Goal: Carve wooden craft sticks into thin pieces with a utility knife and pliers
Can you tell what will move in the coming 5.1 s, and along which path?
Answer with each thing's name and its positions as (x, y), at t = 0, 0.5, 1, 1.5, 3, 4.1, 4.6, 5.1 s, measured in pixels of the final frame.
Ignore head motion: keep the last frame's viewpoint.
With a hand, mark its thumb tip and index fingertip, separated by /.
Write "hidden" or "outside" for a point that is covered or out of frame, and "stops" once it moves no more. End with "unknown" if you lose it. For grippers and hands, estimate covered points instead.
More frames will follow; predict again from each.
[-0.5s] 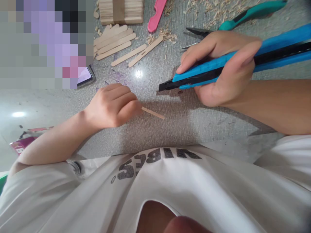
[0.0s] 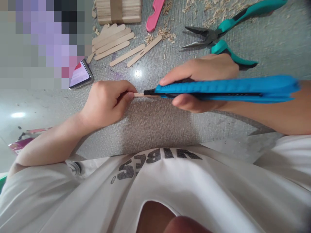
wooden craft stick: (140, 95) (139, 95) (139, 96) (139, 96) (136, 98) (138, 102) hidden hidden
blue utility knife: (204, 97) (188, 114) (180, 116) (180, 117) (196, 94) (192, 111) (192, 110) (193, 119)
left hand: (130, 94)/(134, 98) (128, 93)/(129, 99) (127, 96)/(128, 100) (127, 97)/(128, 101) (128, 92)/(133, 89) (130, 96)/(129, 92) unknown

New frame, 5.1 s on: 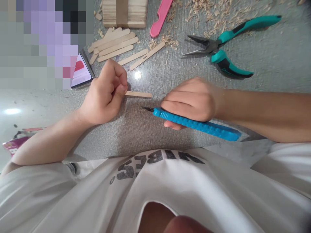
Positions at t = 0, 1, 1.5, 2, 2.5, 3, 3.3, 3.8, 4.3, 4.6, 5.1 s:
wooden craft stick: hidden (138, 98) (138, 99) (138, 99) (138, 99) (140, 102) stops
blue utility knife: (191, 124) (178, 118) (181, 121) (180, 122) (178, 121) (186, 120) (183, 123) (186, 121) (188, 118) (187, 119) (189, 126)
right hand: (164, 127)/(164, 109) (154, 124)/(148, 99) (157, 126)/(146, 106) (156, 123)/(145, 106) (154, 121)/(145, 105) (149, 117)/(156, 102) (147, 113)/(159, 105) (150, 116)/(160, 105) (152, 114)/(161, 104) (152, 116)/(161, 105) (156, 118)/(166, 107)

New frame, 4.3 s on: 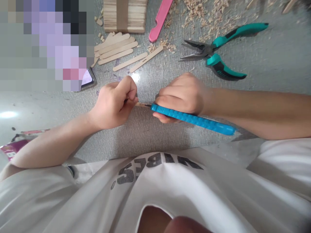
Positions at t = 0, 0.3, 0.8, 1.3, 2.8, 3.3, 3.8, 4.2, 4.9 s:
blue utility knife: (187, 118) (186, 119) (188, 126) (185, 126) (188, 127) (187, 127) (192, 129) (186, 134) (184, 133)
left hand: (134, 99)/(128, 101) (133, 99)/(127, 101) (131, 99)/(127, 104) (131, 96)/(132, 99) (134, 100)/(133, 100) (133, 100)/(132, 99) (138, 100)/(133, 107) (137, 99)/(128, 110) (137, 98)/(128, 109)
right hand: (153, 115)/(160, 105) (152, 117)/(161, 106) (157, 118)/(165, 108) (153, 121)/(161, 108) (153, 117)/(161, 110) (154, 120)/(160, 109) (159, 125)/(161, 108) (156, 129)/(154, 112) (153, 128)/(154, 113)

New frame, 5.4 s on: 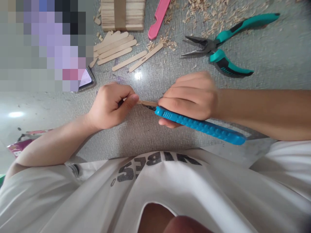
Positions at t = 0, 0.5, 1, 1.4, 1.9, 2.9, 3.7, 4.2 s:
wooden craft stick: (142, 102) (134, 82) (134, 92) (119, 107) (131, 112) (126, 80) (136, 85) (136, 92)
blue utility knife: (194, 125) (188, 126) (156, 87) (148, 89) stops
teal needle-nose pliers: (217, 47) (217, 47) (217, 47) (217, 47) (218, 46) hidden (172, 90) (173, 91)
left hand: (136, 96)/(127, 108) (123, 75)/(118, 96) (128, 82)/(115, 95) (124, 84)/(102, 91) (138, 113)/(119, 116) (129, 94)/(126, 85) (137, 106)/(136, 85) (140, 110)/(137, 90)
right hand: (158, 127)/(157, 107) (155, 118)/(166, 107) (160, 79)/(150, 76) (155, 93)/(146, 87) (200, 59)/(205, 24) outside (169, 93)/(163, 90) (167, 94)/(161, 89)

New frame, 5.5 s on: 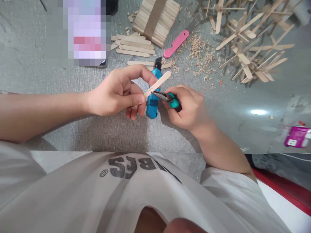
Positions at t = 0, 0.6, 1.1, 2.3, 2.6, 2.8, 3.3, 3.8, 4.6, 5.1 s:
wooden craft stick: (153, 88) (153, 87) (152, 89) (149, 91) (154, 88) (154, 88) (154, 85) (150, 89) (147, 98) (147, 96)
teal needle-nose pliers: (173, 100) (173, 101) (174, 102) (181, 92) (180, 92) (176, 95) (174, 96) (170, 99) (169, 104) (174, 100)
left hand: (155, 109)/(153, 89) (153, 108)/(157, 88) (152, 107)/(153, 89) (147, 98)/(160, 91) (155, 102)/(164, 76) (155, 103)/(164, 74) (154, 104)/(162, 74) (143, 109)/(167, 61) (136, 109)/(169, 90) (139, 111)/(166, 86)
right hand: (166, 104)/(163, 97) (163, 103)/(162, 97) (166, 103)/(164, 99) (179, 84)/(180, 86) (177, 92)/(175, 82) (169, 96)/(168, 85) (166, 98)/(165, 90) (162, 102)/(160, 96) (166, 108)/(161, 102) (168, 97)/(168, 97)

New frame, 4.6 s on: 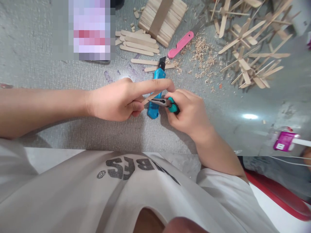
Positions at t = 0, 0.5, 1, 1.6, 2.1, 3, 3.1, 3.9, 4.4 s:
wooden craft stick: (150, 98) (149, 96) (154, 94) (156, 94) (151, 100) (150, 101) (148, 114) (153, 99) (153, 94)
teal needle-nose pliers: (171, 105) (175, 101) (184, 98) (174, 102) (172, 105) (175, 103) (193, 89) (174, 103) (178, 100)
left hand: (138, 108)/(172, 91) (141, 111)/(170, 86) (146, 114)/(173, 77) (152, 116)/(178, 73) (132, 113)/(174, 88) (135, 121)/(172, 98) (133, 127)/(174, 106) (142, 115)/(177, 87) (145, 112)/(183, 80)
right hand: (167, 108)/(162, 102) (170, 98)/(170, 98) (179, 94)/(177, 86) (165, 102)/(164, 95) (165, 108)/(160, 95) (171, 102)/(171, 99) (180, 90)/(183, 90) (164, 105)/(162, 96) (173, 101)/(170, 88)

